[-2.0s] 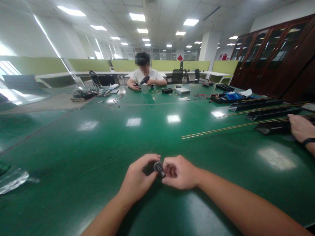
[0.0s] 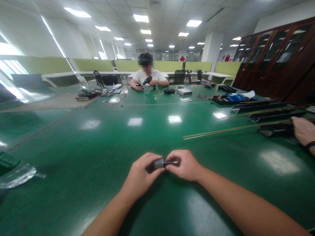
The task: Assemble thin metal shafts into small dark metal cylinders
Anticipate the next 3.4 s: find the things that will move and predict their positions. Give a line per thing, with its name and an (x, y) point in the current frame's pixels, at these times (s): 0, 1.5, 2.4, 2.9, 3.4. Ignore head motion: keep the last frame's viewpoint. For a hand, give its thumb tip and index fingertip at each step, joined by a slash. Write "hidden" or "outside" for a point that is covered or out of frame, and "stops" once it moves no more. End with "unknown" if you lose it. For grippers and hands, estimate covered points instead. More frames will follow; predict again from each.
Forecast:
small dark metal cylinder with shaft: (158, 164) (154, 161) (96, 171) hidden hidden
left hand: (162, 168)/(163, 160) (158, 165)/(158, 156) (112, 168)/(102, 162) unknown

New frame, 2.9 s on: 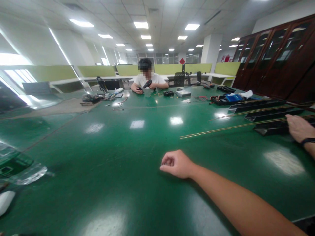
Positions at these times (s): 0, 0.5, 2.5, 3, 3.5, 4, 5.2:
right hand: (161, 169)/(163, 167) (159, 166)/(161, 168) (157, 179)/(159, 175) (157, 179)/(160, 175) (157, 174)/(161, 173) (166, 163)/(163, 155) (165, 164)/(162, 156)

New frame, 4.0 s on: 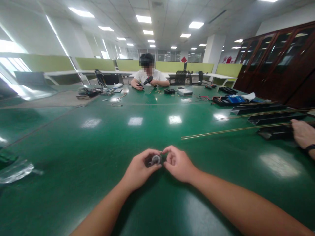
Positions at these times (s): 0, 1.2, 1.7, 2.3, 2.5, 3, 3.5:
left hand: (160, 164)/(161, 156) (160, 166)/(161, 156) (160, 165)/(161, 160) (158, 164)/(159, 158) (158, 164)/(159, 158) (157, 163)/(159, 158) (154, 162)/(156, 156)
right hand: (166, 164)/(163, 156) (166, 166)/(162, 157) (165, 165)/(162, 162) (164, 166)/(164, 162) stops

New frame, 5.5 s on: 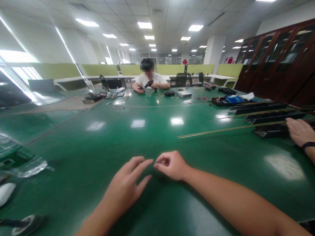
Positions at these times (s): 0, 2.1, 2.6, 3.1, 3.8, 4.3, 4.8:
small dark metal cylinder with shaft: (27, 225) hidden (133, 149) (149, 158) (150, 156) (146, 158) (148, 161)
right hand: (154, 167)/(155, 166) (151, 175)/(153, 173) (157, 162)/(160, 162) (158, 171)/(158, 167) (158, 171)/(157, 168) (160, 164)/(158, 156) (157, 164)/(155, 160)

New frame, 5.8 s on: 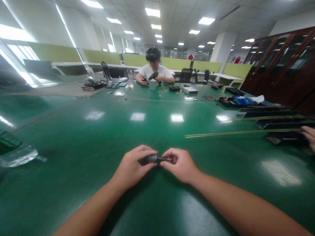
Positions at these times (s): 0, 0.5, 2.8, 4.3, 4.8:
small dark metal cylinder with shaft: (152, 159) (151, 157) outside outside (72, 178)
left hand: (155, 161)/(158, 155) (153, 160)/(156, 153) (117, 174)/(118, 162) unknown
right hand: (162, 164)/(162, 160) (162, 162)/(163, 160) (161, 157)/(160, 159) (158, 165)/(160, 166) (158, 168)/(159, 169)

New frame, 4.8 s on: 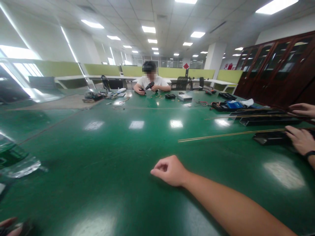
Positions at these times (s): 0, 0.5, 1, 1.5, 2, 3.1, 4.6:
small dark metal cylinder with shaft: (75, 182) (109, 154) (156, 156) (152, 154) (150, 158) (153, 160) (152, 159)
right hand: (152, 172)/(154, 173) (158, 165)/(163, 164) (160, 168)/(160, 161) (159, 170)/(154, 153) (159, 168)/(157, 162) (160, 164)/(158, 159) (159, 163)/(160, 161)

